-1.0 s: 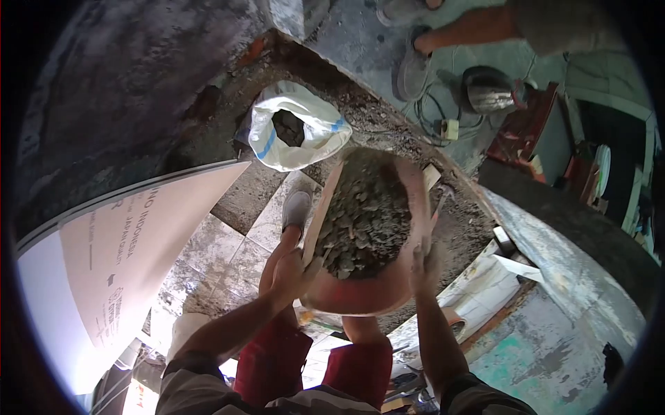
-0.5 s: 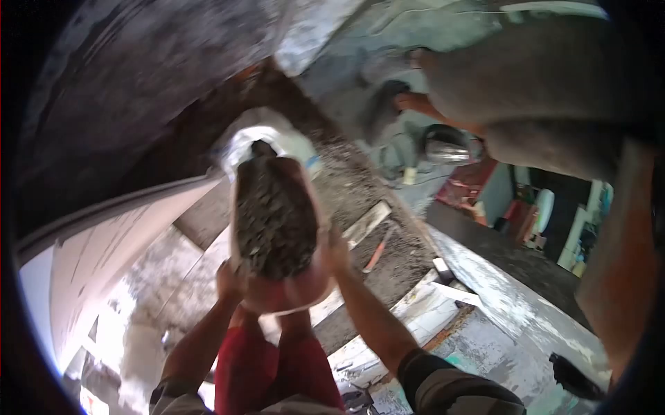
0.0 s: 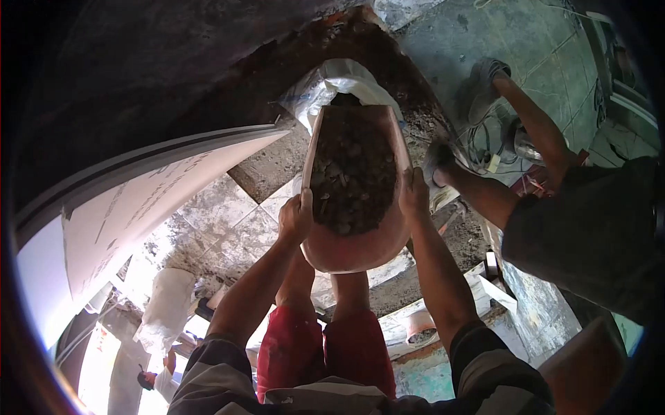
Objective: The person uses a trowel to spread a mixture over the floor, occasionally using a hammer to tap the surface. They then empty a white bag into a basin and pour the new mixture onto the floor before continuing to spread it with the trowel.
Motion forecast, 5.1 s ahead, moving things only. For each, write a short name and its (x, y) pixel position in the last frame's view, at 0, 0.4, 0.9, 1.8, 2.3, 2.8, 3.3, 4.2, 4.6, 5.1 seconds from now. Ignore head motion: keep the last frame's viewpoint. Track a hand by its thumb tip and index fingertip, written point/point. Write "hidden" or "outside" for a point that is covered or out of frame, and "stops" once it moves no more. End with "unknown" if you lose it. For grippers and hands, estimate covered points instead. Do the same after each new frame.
white sack with blue stripes: (338, 85) (338, 85) (338, 85) (338, 85) (338, 85) (338, 85) (343, 91) (341, 91) (347, 91) (359, 86)
left hand: (309, 190)/(307, 204) (299, 160)/(298, 183) (303, 160)/(302, 181) (305, 167)/(301, 189) (293, 149)/(299, 160) (274, 130)/(291, 143) (291, 101)/(307, 109) (295, 98)/(311, 104) (296, 97)/(313, 101) (297, 88)/(314, 90)
right hand: (408, 170)/(410, 174) (402, 153)/(406, 157) (404, 148)/(406, 154) (408, 149)/(411, 158) (417, 144)/(416, 150) (431, 150)/(418, 156) (429, 139)/(423, 136) (423, 131)/(418, 128) (409, 122)/(409, 119) (419, 122)/(411, 121)

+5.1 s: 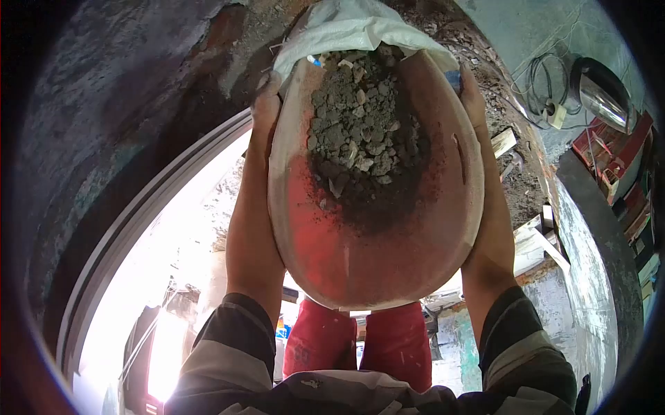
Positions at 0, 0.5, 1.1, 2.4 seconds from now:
red plastic scoop basin: (374, 182) (377, 219) (369, 225) (374, 216)
white sack with blue stripes: (355, 31) (353, 40) (361, 30) (460, 103)
left hand: (257, 70)/(286, 60) (239, 85)/(271, 71) (231, 69)/(270, 58) (221, 311)/(212, 268)
right hand: (456, 70)/(445, 69) (444, 93)/(438, 85) (441, 87)/(433, 81) (451, 196)/(437, 184)

